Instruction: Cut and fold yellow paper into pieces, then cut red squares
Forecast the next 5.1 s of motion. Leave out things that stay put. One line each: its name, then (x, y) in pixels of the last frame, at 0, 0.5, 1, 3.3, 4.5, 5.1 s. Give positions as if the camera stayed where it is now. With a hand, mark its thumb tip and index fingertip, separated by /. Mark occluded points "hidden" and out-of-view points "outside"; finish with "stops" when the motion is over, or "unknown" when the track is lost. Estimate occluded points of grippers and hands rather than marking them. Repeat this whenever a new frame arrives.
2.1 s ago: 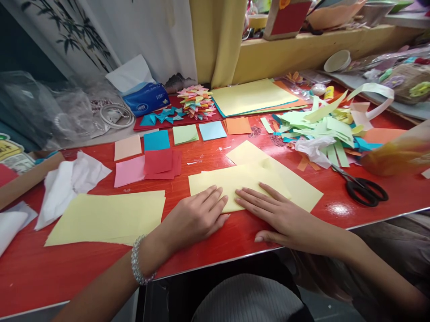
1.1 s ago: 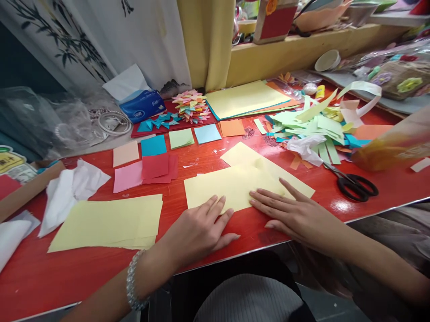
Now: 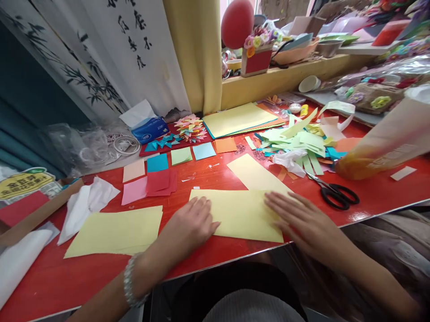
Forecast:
folded yellow paper sheet: (236, 215) (221, 213) (221, 215) (227, 216) (214, 221) (214, 218)
narrow yellow paper sheet: (259, 179) (259, 179) (259, 179) (247, 206) (213, 221) (214, 218)
left hand: (219, 224)/(210, 216) (235, 250)/(237, 225) (231, 276)/(225, 235) (200, 185)/(200, 178) (190, 180)/(186, 174) (188, 180)/(187, 186)
right hand: (276, 223)/(261, 203) (252, 266)/(238, 239) (253, 261)/(237, 239) (300, 252)/(272, 239) (205, 175)/(208, 174) (204, 174)/(208, 178)

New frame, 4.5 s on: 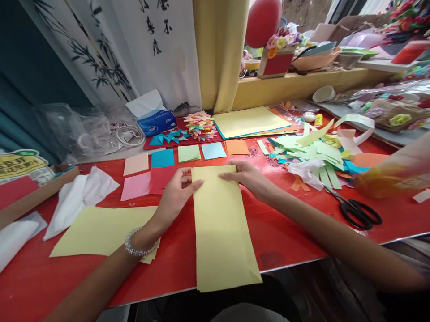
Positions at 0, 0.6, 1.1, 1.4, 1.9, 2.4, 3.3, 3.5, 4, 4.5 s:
folded yellow paper sheet: (224, 227) (226, 224) (225, 223) (226, 223) (226, 223) (228, 196) (218, 168) (217, 168) (204, 162) (204, 164)
narrow yellow paper sheet: (222, 227) (224, 224) (223, 223) (223, 223) (223, 223) (225, 196) (216, 168) (214, 168) (202, 162) (201, 164)
left hand: (203, 181)/(197, 173) (202, 180)/(198, 186) (199, 178)/(200, 186) (198, 179)/(198, 187) (196, 179)/(196, 189) (205, 185)/(200, 197) (208, 186)/(210, 185) (207, 185)/(210, 183) (197, 179)/(199, 173) (200, 179)/(202, 173)
right hand: (220, 177)/(223, 175) (221, 175)/(223, 179) (225, 170)/(222, 173) (229, 172)/(231, 176) (229, 173)/(227, 171) (231, 163)/(229, 171) (232, 165)/(225, 164) (232, 164)/(226, 165) unknown

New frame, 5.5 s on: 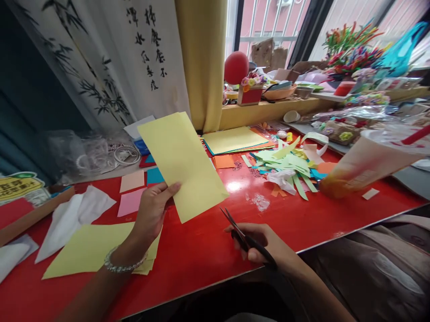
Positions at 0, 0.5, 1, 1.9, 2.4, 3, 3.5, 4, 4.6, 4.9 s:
folded yellow paper sheet: (184, 166) (178, 158) (179, 157) (182, 159) (181, 158) (181, 158) (189, 164) (188, 163) (196, 168) (197, 170)
narrow yellow paper sheet: (182, 166) (176, 158) (178, 157) (181, 159) (179, 158) (179, 158) (188, 164) (187, 163) (195, 168) (196, 171)
black-handled scissors: (245, 239) (242, 232) (242, 232) (242, 232) (241, 230) stops
left hand: (182, 182)/(184, 179) (180, 184)/(181, 177) (181, 186)/(182, 180) (183, 187)/(186, 182) (183, 187)/(186, 181) (184, 186)/(187, 183) (190, 191)/(193, 187) (190, 190)/(193, 186) (194, 194)/(197, 191) (195, 194)/(198, 192)
right hand: (247, 260)/(225, 233) (242, 245)/(225, 229) (241, 243)/(224, 226) (242, 243)/(227, 228) (240, 242)/(229, 228) (236, 240)/(230, 230) (238, 239)/(228, 227) (235, 237)/(229, 229) (237, 236)/(237, 241) (238, 238)/(236, 239)

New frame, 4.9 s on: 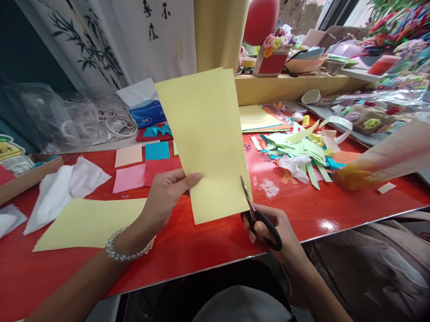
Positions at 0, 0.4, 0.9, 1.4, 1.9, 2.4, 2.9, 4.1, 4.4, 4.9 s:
folded yellow paper sheet: (207, 146) (208, 148) (207, 148) (214, 154) (214, 156) (215, 158) (220, 166) (218, 166) (212, 156) (230, 185)
narrow yellow paper sheet: (205, 146) (206, 148) (205, 148) (212, 154) (212, 156) (213, 158) (220, 166) (218, 166) (212, 156) (230, 185)
black-handled scissors: (258, 216) (258, 215) (255, 214) (257, 213) (257, 212) (256, 211) (260, 211) (257, 209) (297, 210) (268, 151)
left hand: (203, 174)/(205, 172) (203, 175)/(206, 174) (203, 174)/(205, 175) (206, 179)/(209, 181) (208, 180)/(210, 184) (209, 181)/(212, 182) (212, 188)/(215, 188) (212, 186)/(216, 186) (206, 181)/(211, 178) (217, 196)/(219, 202)
right hand: (253, 227)/(246, 226) (251, 225)/(243, 221) (245, 221)/(249, 231) (248, 221)/(251, 230) (247, 217)/(247, 222) (247, 217)/(250, 225) (253, 217)/(255, 224) (246, 215)/(251, 222) (311, 206)/(275, 196) (247, 156)/(248, 138)

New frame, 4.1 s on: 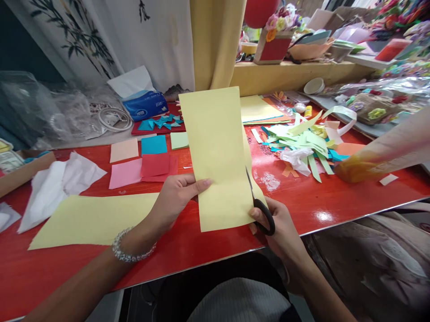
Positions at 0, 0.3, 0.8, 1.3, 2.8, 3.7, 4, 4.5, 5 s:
folded yellow paper sheet: (218, 159) (211, 149) (230, 179) (227, 184) (215, 168) stops
narrow yellow paper sheet: (218, 159) (211, 149) (230, 179) (227, 184) (214, 168) stops
black-handled scissors: (258, 204) (301, 204) (271, 142) (267, 146) (258, 193) (254, 193) stops
left hand: (211, 181)/(216, 180) (205, 175)/(210, 172) (217, 191)/(219, 197) (218, 190)/(223, 184) (211, 182)/(215, 177) stops
right hand: (247, 210)/(252, 217) (317, 200)/(277, 190) (248, 148)/(249, 129) (244, 153)/(240, 134) (243, 198)/(244, 207) (232, 201)/(230, 198) (234, 202)/(233, 200) (232, 201)/(237, 203) (230, 202)/(243, 208)

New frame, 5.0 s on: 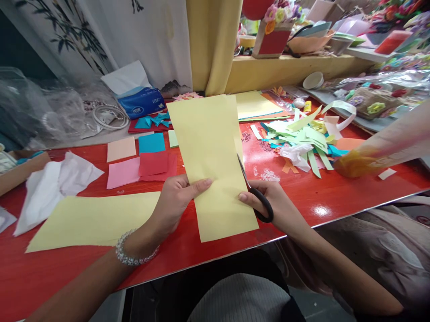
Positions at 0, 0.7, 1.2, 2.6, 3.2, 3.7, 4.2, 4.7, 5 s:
folded yellow paper sheet: (214, 168) (220, 173) (220, 174) (225, 180) (229, 185) stops
narrow yellow paper sheet: (213, 168) (219, 173) (219, 174) (224, 180) (228, 185) (227, 184) (228, 187) stops
black-handled scissors: (253, 191) (259, 188) (256, 188) (257, 186) (261, 182) (258, 177) (259, 176) (260, 170) (260, 171)
left hand: (211, 181)/(216, 176) (216, 185)/(220, 181) (216, 186)/(220, 180) (219, 192)/(226, 185) (221, 194)/(229, 189) (222, 194)/(228, 190) (223, 195)/(230, 193) stops
right hand: (231, 200)/(244, 205) (238, 194)/(251, 201) (238, 191)/(250, 202) (235, 189)/(250, 197) (239, 186)/(241, 188) (237, 181)/(241, 185) (239, 179)/(242, 185) (240, 170)/(250, 182) (239, 171)/(247, 182)

